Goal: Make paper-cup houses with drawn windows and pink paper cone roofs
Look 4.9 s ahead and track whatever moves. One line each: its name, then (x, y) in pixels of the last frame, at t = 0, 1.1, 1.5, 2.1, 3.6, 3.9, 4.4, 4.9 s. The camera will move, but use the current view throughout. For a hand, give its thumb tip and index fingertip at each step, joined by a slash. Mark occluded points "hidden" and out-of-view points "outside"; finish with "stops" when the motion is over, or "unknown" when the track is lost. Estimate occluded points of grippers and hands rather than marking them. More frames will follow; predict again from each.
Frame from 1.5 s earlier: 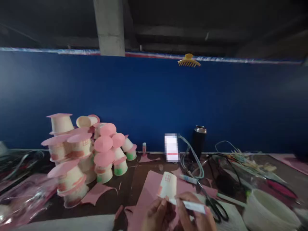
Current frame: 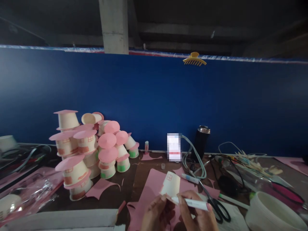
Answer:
left hand: (167, 195)/(168, 198) (169, 197)/(171, 198) (165, 196)/(167, 197) (166, 196)/(167, 197) (170, 197)/(174, 201) (170, 198)/(176, 204) (167, 194)/(171, 194) (168, 196)/(173, 197)
right hand: (181, 197)/(177, 201) (180, 196)/(177, 202) (181, 196)/(179, 203) (181, 196)/(179, 205) (179, 199)/(175, 200) (179, 199)/(175, 201) (185, 198)/(182, 195) (181, 200)/(177, 198)

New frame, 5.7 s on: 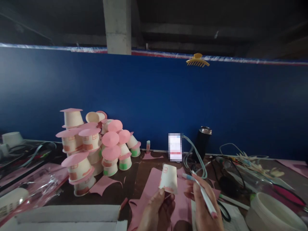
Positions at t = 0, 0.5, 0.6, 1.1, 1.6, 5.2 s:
white paper cup with drawn windows: (169, 178) (177, 183) (184, 179) (182, 180) (170, 177) (141, 162)
white marker with pink end: (205, 195) (196, 193) (201, 192) (200, 192) (197, 190) (186, 199)
left hand: (164, 189)/(166, 190) (172, 195)/(177, 197) (172, 194)/(176, 194) (166, 189)/(170, 188) (160, 186)/(164, 186) (166, 201)/(169, 198)
right hand: (196, 185)/(193, 177) (187, 185)/(185, 177) (191, 182)/(190, 176) (190, 182)/(190, 176) (189, 185)/(189, 174) (179, 193)/(177, 201)

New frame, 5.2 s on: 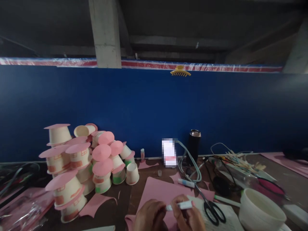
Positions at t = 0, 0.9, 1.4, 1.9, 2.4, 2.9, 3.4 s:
white marker with pink end: (180, 206) (163, 186) (171, 181) (187, 180) (204, 179) stops
black-handled scissors: (209, 206) (210, 204) (207, 185) (211, 176) (191, 187) (189, 190) (189, 189)
pink paper sheet with round cutouts: (160, 194) (160, 194) (160, 194) (160, 194) (160, 194) (179, 215) (189, 197)
left hand: (163, 212)/(165, 207) (156, 202)/(157, 198) (171, 197)/(172, 201) unknown
right hand: (173, 201)/(173, 210) (213, 198)/(206, 192) (203, 187)/(200, 183) (204, 175)/(201, 168) (192, 185)/(186, 179) (190, 189)/(182, 178) (188, 191)/(181, 180)

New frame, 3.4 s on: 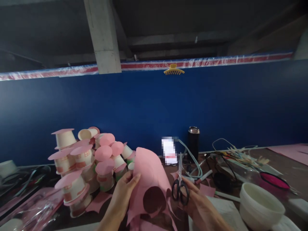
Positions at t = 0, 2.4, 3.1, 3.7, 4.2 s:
black-handled scissors: (180, 184) (155, 214) (156, 209) (159, 202) (159, 203)
pink paper sheet with round cutouts: (151, 182) (130, 187) (134, 185) (140, 186) (140, 187)
left hand: (140, 174)/(141, 176) (133, 182)/(132, 182) (138, 184)/(139, 183) (145, 187)/(146, 180) (148, 187)/(148, 186)
right hand: (183, 186)/(178, 176) outside (158, 228)/(154, 221) (160, 214)/(160, 213) (160, 209)/(160, 211)

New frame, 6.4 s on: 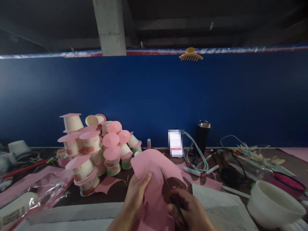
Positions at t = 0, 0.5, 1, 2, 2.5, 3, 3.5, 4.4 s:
pink paper sheet with round cutouts: (158, 175) (159, 176) (159, 176) (158, 176) (155, 179) (165, 178) (166, 177) (169, 176)
left hand: (150, 172)/(151, 165) (155, 175)/(157, 166) (154, 175)/(154, 165) (152, 176)/(154, 167) (154, 179)/(156, 172) (156, 185)/(160, 176) (157, 182)/(160, 173) (157, 185)/(157, 171)
right hand: (166, 207)/(168, 203) (167, 204)/(167, 205) (168, 206)/(165, 203) (169, 205)/(162, 208) (168, 208)/(174, 209) (170, 209)/(165, 209) (168, 206)/(167, 209) (170, 203)/(166, 206)

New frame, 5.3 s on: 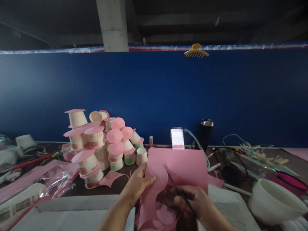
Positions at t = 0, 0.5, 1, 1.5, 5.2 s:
pink paper sheet with round cutouts: (171, 174) (170, 175) (167, 178) (166, 178) hidden
left hand: (158, 177)/(159, 163) (156, 176)/(156, 163) (154, 175)/(154, 162) (154, 173)/(153, 160) unknown
right hand: (173, 197)/(169, 196) (173, 197)/(172, 202) (173, 198)/(175, 206) (171, 197)/(171, 198) (170, 198)/(165, 189)

